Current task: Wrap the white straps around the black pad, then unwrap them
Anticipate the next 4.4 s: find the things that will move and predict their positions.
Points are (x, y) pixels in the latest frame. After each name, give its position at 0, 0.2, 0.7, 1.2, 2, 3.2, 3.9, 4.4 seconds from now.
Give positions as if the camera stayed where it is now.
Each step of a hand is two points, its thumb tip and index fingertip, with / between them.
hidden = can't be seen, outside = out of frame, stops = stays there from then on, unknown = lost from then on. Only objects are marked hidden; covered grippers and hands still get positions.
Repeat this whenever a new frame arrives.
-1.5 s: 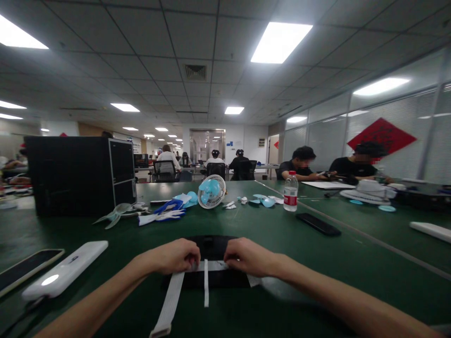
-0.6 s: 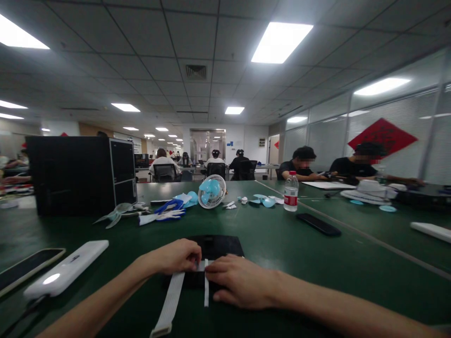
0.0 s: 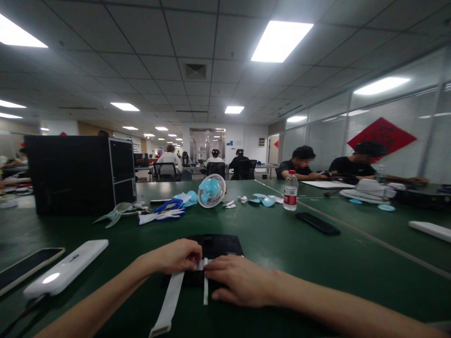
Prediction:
black pad: (211, 253) (211, 253) (211, 253) (211, 253) (210, 254) (280, 228) (293, 233) (294, 232)
white straps joined by a silvery strip: (206, 265) (206, 264) (206, 265) (206, 264) (207, 265) (267, 221) (278, 227) (279, 227)
left hand: (195, 269)/(199, 266) (196, 269)/(202, 267) (185, 269)/(189, 267) (182, 268)/(185, 269) (174, 239)/(172, 240) (166, 243)/(165, 239) stops
right hand: (214, 302)/(200, 280) (213, 298)/(201, 275) (227, 284)/(223, 273) (244, 275)/(242, 274) (222, 254)/(214, 243) (279, 214)/(280, 217) (294, 223)/(295, 222) (296, 239)/(312, 244)

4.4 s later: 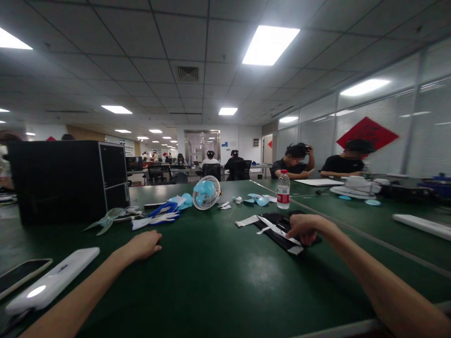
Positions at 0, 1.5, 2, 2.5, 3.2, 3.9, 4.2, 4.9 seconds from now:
black pad: (285, 229) (285, 229) (285, 229) (285, 229) (285, 229) (285, 231) (273, 235) (238, 247)
white straps joined by a silvery strip: (271, 225) hidden (270, 225) (267, 221) (256, 198) (253, 207) stops

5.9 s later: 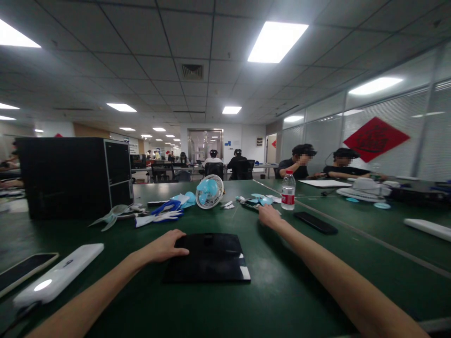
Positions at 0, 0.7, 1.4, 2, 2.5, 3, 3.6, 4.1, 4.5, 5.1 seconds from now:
white straps joined by a silvery strip: (254, 207) (257, 208) (255, 203) (219, 201) (200, 215) (203, 222) (203, 261) stops
left hand: (188, 251)/(187, 235) (188, 252)/(187, 235) (188, 252)/(187, 236) (180, 215)/(179, 206) (181, 212)/(179, 221) (184, 220)/(179, 231) (184, 260)/(174, 269) (182, 263)/(181, 262) (184, 263)/(202, 264) (187, 263)/(200, 264)
right hand: (259, 216)/(259, 212) (264, 219)/(266, 218) (265, 207)/(268, 207) (245, 204)/(243, 205) (232, 216)/(229, 215) (234, 226)/(238, 228) (238, 257)/(238, 258) (239, 260)/(239, 256) (233, 254)/(232, 254) (214, 282)/(199, 279)

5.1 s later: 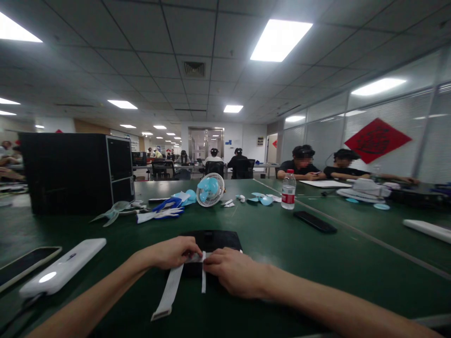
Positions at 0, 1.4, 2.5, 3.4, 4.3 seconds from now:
black pad: (209, 250) (209, 250) (209, 250) (209, 250) (221, 245)
white straps joined by a silvery strip: (204, 257) (204, 257) (205, 257) (205, 256) (212, 247)
left hand: (189, 259)/(201, 260) (197, 258)/(203, 261) (187, 260)/(187, 262) (182, 238)/(178, 245) (171, 242)/(168, 242)
right hand: (216, 277)/(201, 274) (207, 284)/(204, 266) (239, 269)/(241, 268) (231, 243)/(232, 243) (221, 229)/(221, 226)

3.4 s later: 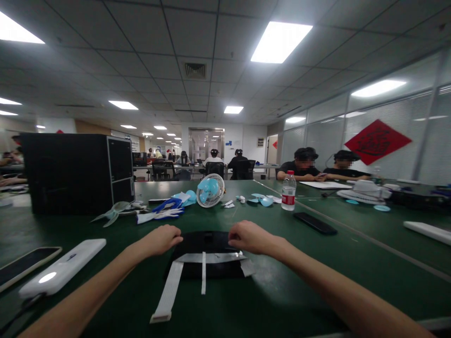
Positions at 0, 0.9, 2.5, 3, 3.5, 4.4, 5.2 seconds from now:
black pad: (209, 251) (221, 246) (292, 231) stops
white straps joined by a silvery strip: (204, 257) (212, 248) (275, 225) (275, 225) (275, 225) (264, 208) (248, 210)
left hand: (182, 240)/(177, 246) (171, 243)/(168, 243) (171, 245)/(169, 244) (171, 246)/(170, 244) (171, 246)/(170, 244) (172, 241)/(170, 242) (173, 240)/(172, 241)
right hand: (231, 245)/(232, 244) (221, 230)/(221, 227) (292, 244)/(295, 237) (293, 245)/(298, 241) (295, 246)/(296, 237) (279, 215)/(281, 216) unknown

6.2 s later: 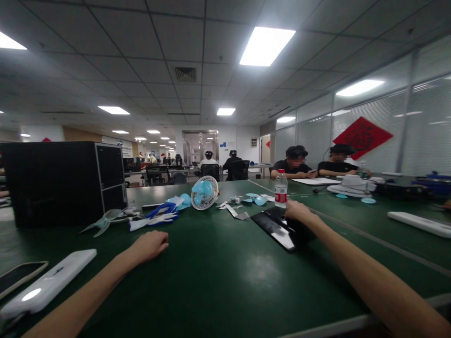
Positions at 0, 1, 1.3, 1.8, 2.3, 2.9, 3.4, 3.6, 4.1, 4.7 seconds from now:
black pad: (283, 228) (210, 256) (206, 257) stops
white straps joined by a silvery strip: (234, 211) (234, 211) (234, 211) (231, 211) (235, 203) (239, 193) (201, 209) (196, 215) (199, 240) (202, 262)
left hand: (168, 244)/(167, 246) (181, 243)/(180, 234) (186, 251)/(185, 237) (187, 254)/(186, 237) (187, 254)/(186, 237) (187, 254)/(186, 238) (170, 210)/(172, 204) (174, 213)/(176, 218) (182, 237)/(176, 245) (183, 264)/(177, 269)
right hand: (288, 216)/(287, 211) (209, 241)/(207, 237) (208, 228)/(210, 227) (235, 218)/(238, 217) unknown

